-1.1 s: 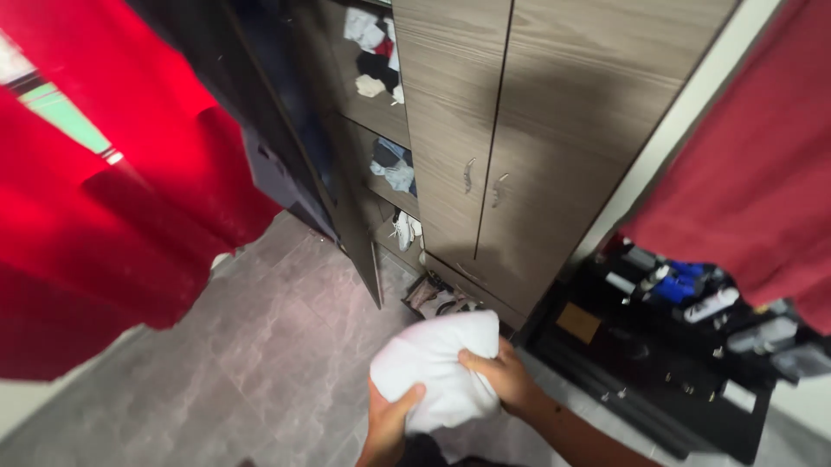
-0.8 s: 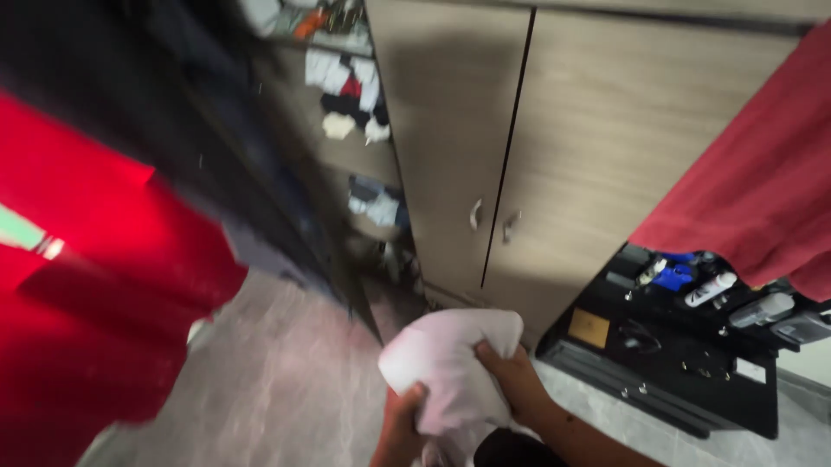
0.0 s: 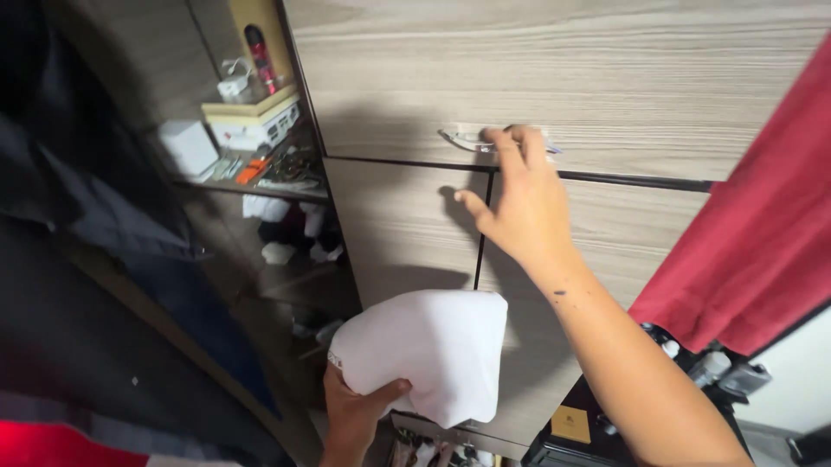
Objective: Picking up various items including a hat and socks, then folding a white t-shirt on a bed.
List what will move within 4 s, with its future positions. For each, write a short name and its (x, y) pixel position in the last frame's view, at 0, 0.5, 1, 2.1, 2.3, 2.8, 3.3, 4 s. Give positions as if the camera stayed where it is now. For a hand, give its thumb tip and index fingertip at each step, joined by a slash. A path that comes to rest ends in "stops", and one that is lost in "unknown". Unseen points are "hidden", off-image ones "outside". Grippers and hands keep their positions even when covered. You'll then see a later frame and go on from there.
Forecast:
folded white t-shirt: (426, 353) (336, 393) (97, 451) (419, 4) outside (442, 1) (442, 1) hidden
wood-grain lift-up cabinet door: (545, 71) (566, 50) hidden hidden hidden hidden outside (509, 41)
left hand: (406, 380)/(372, 336) (378, 379)/(367, 314) (365, 325)/(345, 254) (463, 6)/outside outside (475, 75)/(476, 8) (245, 185)/(210, 127) (456, 231)/(465, 166)
right hand: (460, 196)/(492, 129) (446, 220)/(479, 111) unknown

